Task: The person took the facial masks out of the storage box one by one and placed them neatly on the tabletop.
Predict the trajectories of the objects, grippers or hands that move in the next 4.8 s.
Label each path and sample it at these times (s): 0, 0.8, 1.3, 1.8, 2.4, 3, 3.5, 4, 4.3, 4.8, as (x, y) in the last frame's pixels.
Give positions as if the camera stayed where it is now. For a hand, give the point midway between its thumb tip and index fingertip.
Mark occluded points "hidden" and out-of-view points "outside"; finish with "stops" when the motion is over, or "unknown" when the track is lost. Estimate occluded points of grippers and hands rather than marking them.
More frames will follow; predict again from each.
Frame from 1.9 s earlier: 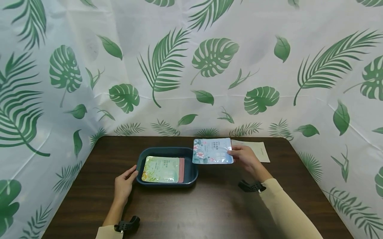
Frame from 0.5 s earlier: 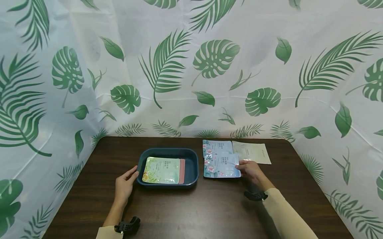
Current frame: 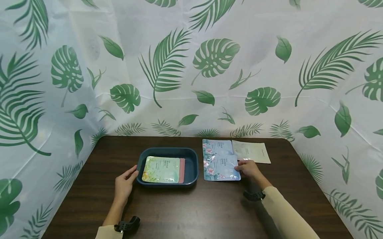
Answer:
right hand: (241, 168) (244, 170) (244, 167) (237, 157) (225, 150) (210, 149) (198, 150) (189, 157) (185, 162) (184, 170)

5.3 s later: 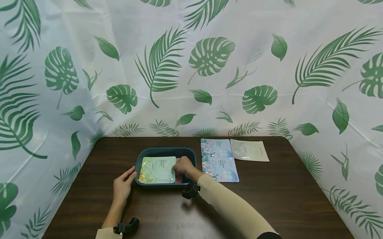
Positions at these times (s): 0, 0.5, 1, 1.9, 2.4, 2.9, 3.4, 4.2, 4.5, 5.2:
green floral facial mask packet: (157, 170) (158, 168) (159, 166) (172, 157) (183, 146) (196, 141) (214, 144) (235, 154) (243, 159) (252, 168)
right hand: (179, 168) (178, 166) (179, 161) (192, 151) (205, 140) (217, 138) (235, 141) (256, 151) (265, 157) (274, 165)

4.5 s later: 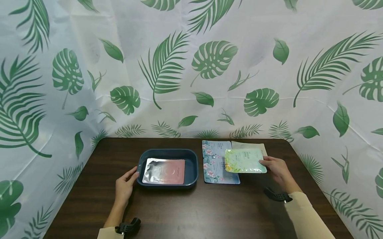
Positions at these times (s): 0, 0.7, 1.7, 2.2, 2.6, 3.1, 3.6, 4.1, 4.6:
green floral facial mask packet: (245, 161) (253, 169) (255, 173) stops
right hand: (266, 159) (275, 167) (281, 173) (278, 169) (267, 161) (248, 152) (227, 149) (208, 150) (194, 155)

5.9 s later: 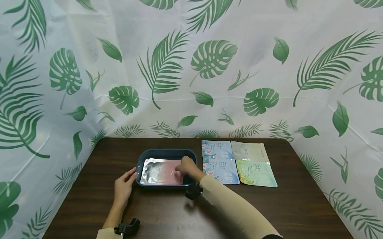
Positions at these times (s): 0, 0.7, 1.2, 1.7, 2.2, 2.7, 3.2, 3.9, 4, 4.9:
pink and silver facial mask packet: (162, 172) (160, 172) (161, 171) (161, 171) (163, 168) (167, 162) (177, 159) (210, 168) (214, 171) (226, 192)
right hand: (184, 170) (182, 167) (182, 168) (182, 167) (184, 164) (189, 158) (199, 155) (232, 165) (236, 168) (247, 190)

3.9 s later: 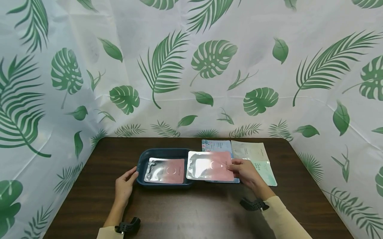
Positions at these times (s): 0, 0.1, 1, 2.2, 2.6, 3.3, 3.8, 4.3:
pink and silver facial mask packet: (210, 166) (214, 169) (226, 189) (222, 198) stops
right hand: (232, 164) (236, 167) (247, 189) (248, 179) (234, 164) (208, 151) (192, 153) (186, 162)

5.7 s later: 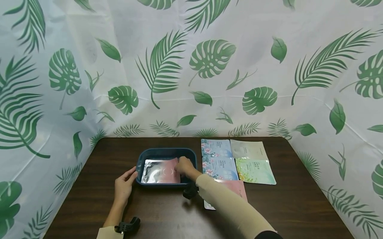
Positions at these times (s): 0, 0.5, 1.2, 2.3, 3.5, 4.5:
pink and silver facial mask packet: (162, 171) (161, 171) (163, 167) (173, 158) (222, 161) (261, 189)
right hand: (183, 168) (182, 170) (183, 163) (195, 153) (245, 159) (282, 187)

